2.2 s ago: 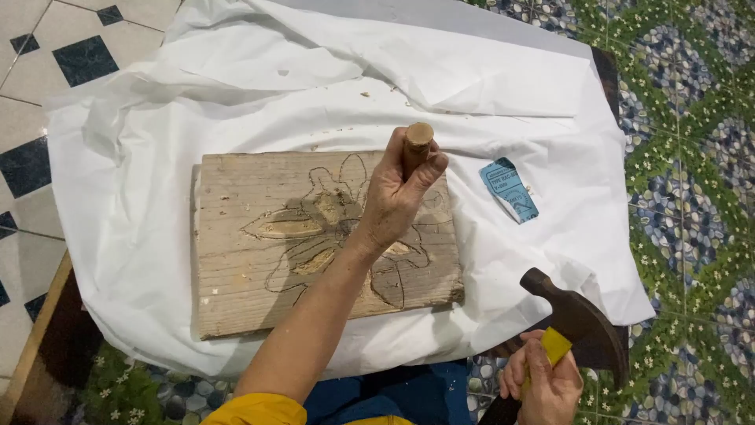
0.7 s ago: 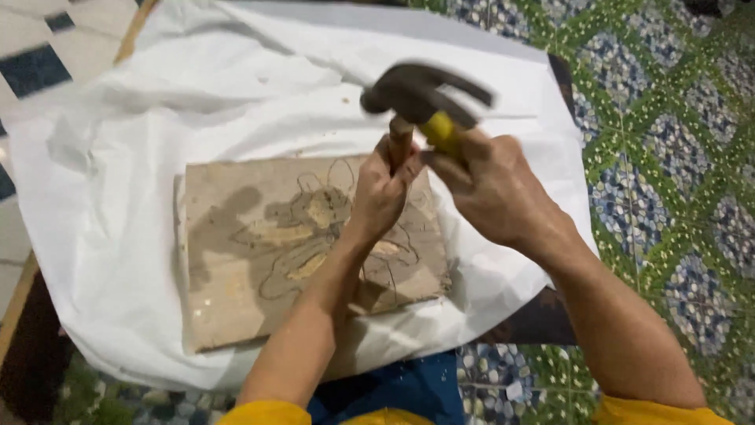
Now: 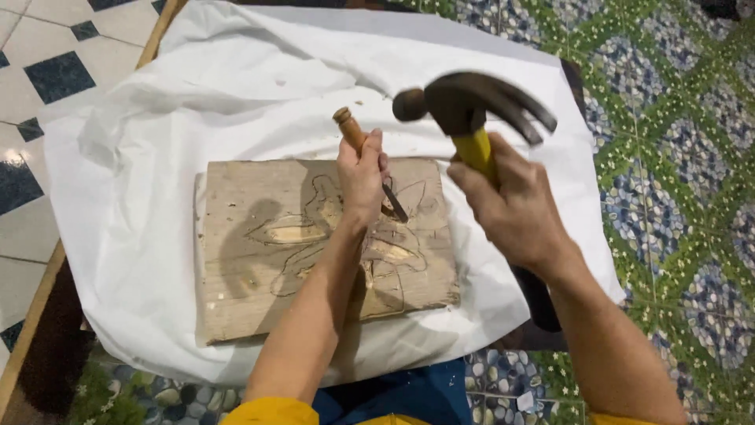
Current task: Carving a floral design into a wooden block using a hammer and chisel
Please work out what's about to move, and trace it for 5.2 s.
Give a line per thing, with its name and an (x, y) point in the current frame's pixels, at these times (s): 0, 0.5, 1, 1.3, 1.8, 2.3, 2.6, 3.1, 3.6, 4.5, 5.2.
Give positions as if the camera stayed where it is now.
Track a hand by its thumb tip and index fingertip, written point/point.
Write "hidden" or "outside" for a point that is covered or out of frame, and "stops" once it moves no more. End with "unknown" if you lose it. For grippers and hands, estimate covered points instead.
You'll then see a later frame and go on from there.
claw hammer with yellow and black handle: (478, 156) (521, 239) (540, 298) (509, 296) (496, 296) (492, 352) (493, 352) (536, 291) (594, 297) (624, 313) (626, 327)
chisel with wooden handle: (370, 163) (386, 162) (387, 163) (407, 176) (481, 224) (495, 236) (494, 235) (492, 236) (491, 230) (494, 230) (494, 239)
left hand: (376, 133)/(377, 134) (393, 129)/(392, 134) (409, 149)/(401, 151) (431, 168)/(424, 174) (506, 237)/(515, 222) (535, 259)/(528, 226) (523, 241)/(522, 233) (519, 242)/(519, 223) (519, 238)/(516, 221) (517, 236)/(518, 221) (520, 240)/(517, 237)
right hand: (458, 171)/(458, 167) (504, 245)/(495, 241) (523, 301)/(514, 292) (496, 300)/(486, 294) (487, 296)/(481, 304) (497, 301)/(491, 317) (500, 289)/(488, 309) (527, 293)/(516, 288) (582, 299)/(564, 290) (632, 322)/(590, 290) (603, 320)/(595, 312)

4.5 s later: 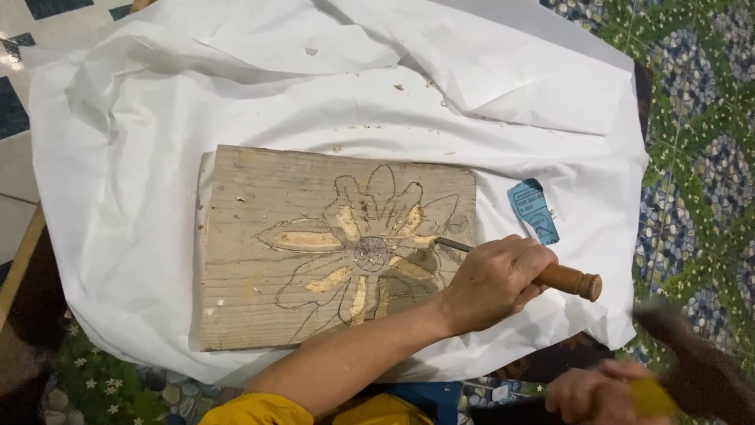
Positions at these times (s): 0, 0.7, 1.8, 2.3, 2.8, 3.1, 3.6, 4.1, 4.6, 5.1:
claw hammer with yellow and black handle: (646, 396) (631, 387) (607, 379) (608, 376) (616, 375) (605, 371) (593, 369) (584, 367) (575, 362) (594, 366)
chisel with wooden handle: (519, 264) (515, 271) (512, 274) (515, 258) (515, 257) (514, 256) (505, 265) (501, 264) (494, 260) (503, 267)
left hand: (544, 277)/(551, 263) (544, 278)/(543, 276) (544, 278)/(538, 281) (545, 276)/(553, 260) (542, 274)/(551, 258) (541, 271)/(548, 250) (530, 270)/(532, 270) (527, 270)/(527, 273) (518, 265)/(516, 271) (533, 274)/(541, 270)
right hand: (654, 409)/(612, 357) (607, 373)/(600, 362) (590, 365)/(581, 361) (589, 363)/(580, 353) (592, 360)/(588, 353) (577, 359)/(576, 351) (576, 355)/(568, 353) (571, 357)/(561, 351) (559, 352)/(551, 345) (579, 359)/(571, 352)

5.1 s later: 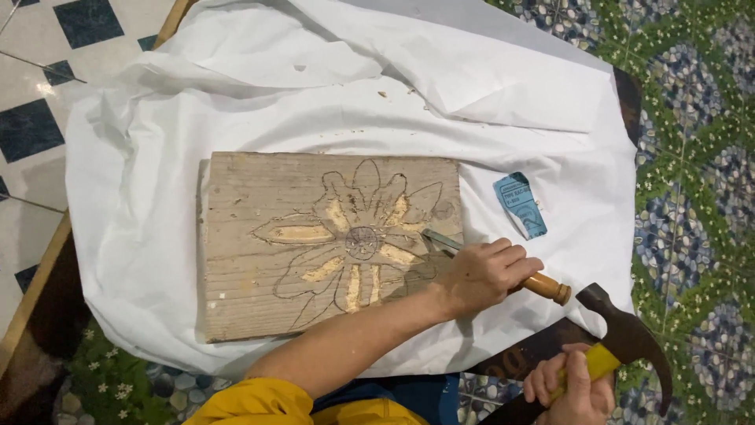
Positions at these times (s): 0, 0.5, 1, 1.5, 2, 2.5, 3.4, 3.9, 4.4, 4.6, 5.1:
claw hammer with yellow and black handle: (597, 360) (598, 359) (598, 352) (586, 343) (599, 338) (579, 310) (583, 321) (550, 312) (517, 302) (514, 301) (490, 288)
chisel with wooden handle: (497, 263) (494, 256) (492, 255) (485, 251) (490, 249) (485, 242) (484, 241) (427, 192) (381, 193) (380, 199) (193, 237)
left hand: (526, 269)/(533, 264) (527, 263)/(533, 250) (519, 257)/(526, 251) (517, 254)/(516, 256) (526, 251)/(526, 250) (517, 242)/(526, 237) (514, 245)/(522, 238) (470, 185)/(470, 179) (426, 208)/(412, 184) (421, 182)/(412, 207) (243, 204)/(194, 182)
right hand: (581, 354)/(573, 347) (579, 346)/(571, 343) (580, 342)/(572, 336) (567, 332)/(558, 330) (579, 330)/(571, 324) (563, 306)/(551, 299) (564, 317)/(555, 311) (527, 313)/(525, 303) (498, 302)/(497, 292) (494, 302)/(493, 293) (473, 289)/(468, 275)

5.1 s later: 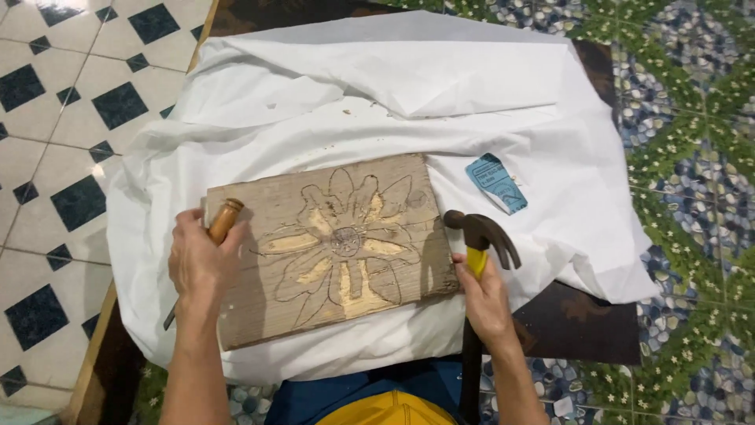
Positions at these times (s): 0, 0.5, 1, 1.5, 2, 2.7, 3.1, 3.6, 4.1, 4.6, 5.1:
claw hammer with yellow and black handle: (477, 264) (482, 288) (481, 280) (490, 301) (489, 298) (481, 297) (480, 293) (482, 293) (482, 294) (536, 228) (440, 196)
chisel with wooden handle: (203, 260) (235, 231) (217, 217) (273, 193) (413, 180) (384, 195) (385, 197) (383, 196) (390, 201) (395, 203) (394, 195)
left hand: (239, 226)/(199, 216) (278, 211)/(246, 203) (251, 211)/(228, 202) (300, 170)/(299, 177) (432, 175)/(421, 141) (398, 192)/(394, 164) (398, 194)/(393, 166) (394, 193)/(388, 166) (408, 201)/(404, 180) (413, 200)/(411, 191) (410, 193)/(409, 186)
right hand: (459, 267)/(455, 257) (469, 290)/(461, 284) (464, 279)/(461, 287) (473, 300)/(469, 294) (475, 300)/(470, 299) (469, 296)/(465, 301) (469, 293)/(465, 294) (470, 292)/(466, 293) (470, 292)/(466, 299) (501, 231)/(508, 191) (420, 214)/(409, 164)

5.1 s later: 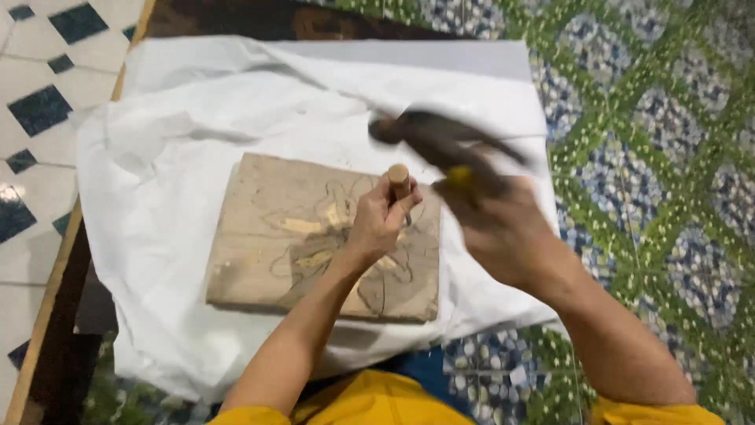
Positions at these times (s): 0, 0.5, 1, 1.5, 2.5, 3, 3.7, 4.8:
claw hammer with yellow and black handle: (462, 181) (450, 186) (509, 214) (507, 218) (480, 197) (498, 209) (473, 201) (512, 221)
chisel with wooden handle: (402, 197) (399, 202) (392, 181) (399, 182) (409, 193) (408, 195) (413, 200) (412, 185)
left hand: (418, 195)/(415, 190) (411, 197)/(409, 198) (404, 167)/(405, 163) (411, 175)/(410, 168) (429, 192)/(426, 182) (427, 193)/(424, 184) (430, 200)/(426, 189) (430, 179)/(426, 171)
right hand: (444, 197)/(437, 153) (440, 209)/(432, 218) (494, 210)/(489, 223) (492, 214)/(487, 227) (455, 203)/(450, 209) (479, 208)/(476, 226) (459, 212)/(460, 221) (498, 216)/(492, 232)

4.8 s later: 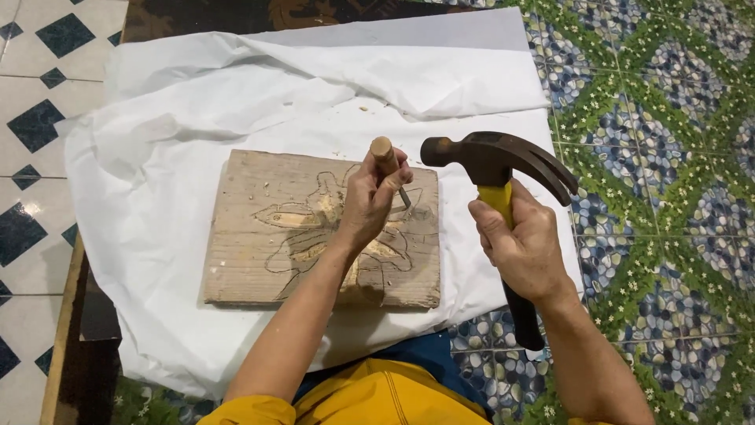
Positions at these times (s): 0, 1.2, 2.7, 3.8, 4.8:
claw hammer with yellow and black handle: (497, 204) (490, 204) (436, 165) (460, 169) (503, 200)
left hand: (412, 166)/(408, 158) (404, 166)/(401, 157) (401, 183)/(400, 176) (406, 181)/(408, 174) (430, 177)/(429, 165)
right hand: (481, 201)/(477, 217) (473, 200)/(471, 220) (423, 174)/(413, 166) (444, 174)/(433, 193) (485, 198)/(480, 216)

